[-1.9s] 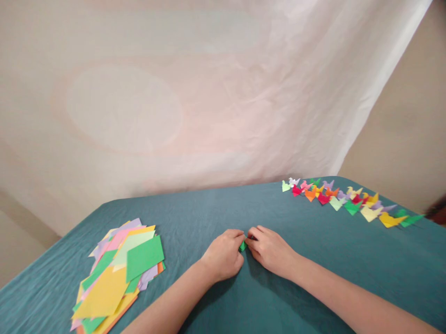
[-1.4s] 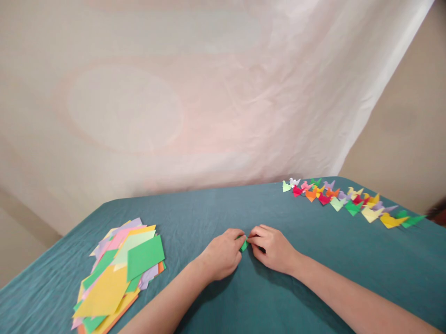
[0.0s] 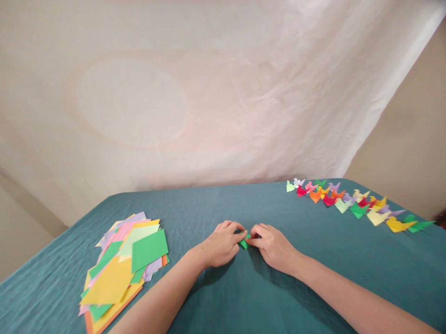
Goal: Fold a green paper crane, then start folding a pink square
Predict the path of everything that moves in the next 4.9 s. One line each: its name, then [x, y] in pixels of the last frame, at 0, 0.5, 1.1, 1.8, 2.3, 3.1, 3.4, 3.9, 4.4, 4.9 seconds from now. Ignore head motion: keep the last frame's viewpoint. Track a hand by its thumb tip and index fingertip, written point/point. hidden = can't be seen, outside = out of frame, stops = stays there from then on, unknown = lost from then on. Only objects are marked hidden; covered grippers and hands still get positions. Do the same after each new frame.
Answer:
green folded origami paper: [245, 241] [245, 240] [245, 241] [245, 242] [244, 241] [242, 238] [243, 238] [244, 232] stops
left hand: [237, 244]/[251, 238] [237, 245]/[249, 242] [236, 244]/[250, 239] [239, 248]/[248, 241] [241, 248]/[250, 239] [243, 247]/[245, 233] stops
right hand: [255, 242]/[247, 246] [252, 249]/[244, 253] [256, 237]/[248, 241] [253, 240]/[251, 242] [251, 251]/[245, 256] [244, 239]/[246, 233] [245, 232]/[247, 234] [249, 225]/[249, 227] [250, 237]/[244, 236] [251, 240]/[244, 234]

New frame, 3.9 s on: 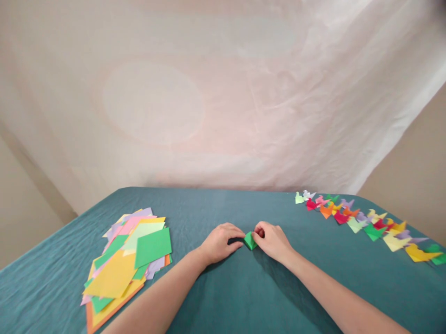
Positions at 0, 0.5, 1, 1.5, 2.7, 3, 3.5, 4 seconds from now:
left hand: [244, 245]/[251, 240] [243, 245]/[249, 242] [244, 245]/[251, 240] [244, 244]/[250, 240] [245, 238]/[246, 238] [244, 238]/[246, 238] [243, 237]/[243, 240] [241, 237]/[246, 238]
right hand: [255, 234]/[256, 236] [256, 247]/[251, 245] [258, 250]/[250, 242] [257, 249]/[249, 241] [256, 240]/[253, 240] stops

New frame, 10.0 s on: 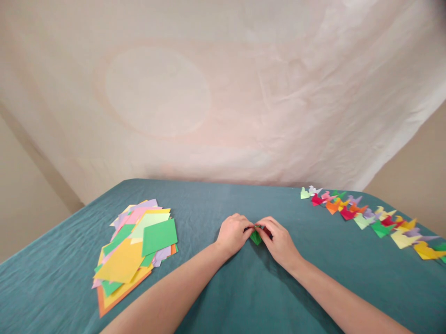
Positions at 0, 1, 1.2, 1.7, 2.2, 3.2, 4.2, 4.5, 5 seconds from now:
right hand: [260, 229]/[255, 228] [259, 230]/[255, 233] [260, 231]/[256, 231] [260, 231]/[257, 233] [260, 232]/[257, 234] [261, 236]/[254, 234] [265, 239]/[252, 236] [266, 240]/[254, 240] [272, 252]/[254, 244]

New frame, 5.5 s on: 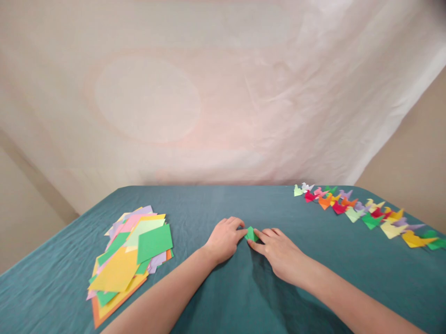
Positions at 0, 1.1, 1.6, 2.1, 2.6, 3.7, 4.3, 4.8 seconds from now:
left hand: [241, 236]/[250, 233] [246, 243]/[254, 238] [248, 245]/[254, 242] [245, 245]/[253, 243] [247, 239]/[254, 226] [250, 231]/[251, 224] [251, 238]/[254, 234] [245, 238]/[252, 239]
right hand: [267, 252]/[248, 242] [271, 250]/[254, 255] [261, 235]/[254, 230] [255, 235]/[257, 232] [253, 238]/[257, 233] [258, 233]/[256, 236] [260, 234]/[256, 238] [264, 234]/[257, 232]

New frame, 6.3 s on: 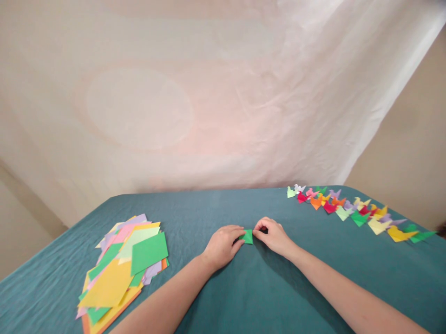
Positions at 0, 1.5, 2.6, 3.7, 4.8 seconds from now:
left hand: [244, 242]/[249, 235] [246, 241]/[248, 230] [240, 239]/[245, 230] [243, 237]/[245, 230] [242, 238]/[244, 224]
right hand: [256, 231]/[257, 234] [253, 235]/[247, 234] [250, 238]/[245, 234] [254, 237]/[246, 234] [247, 233]/[244, 233]

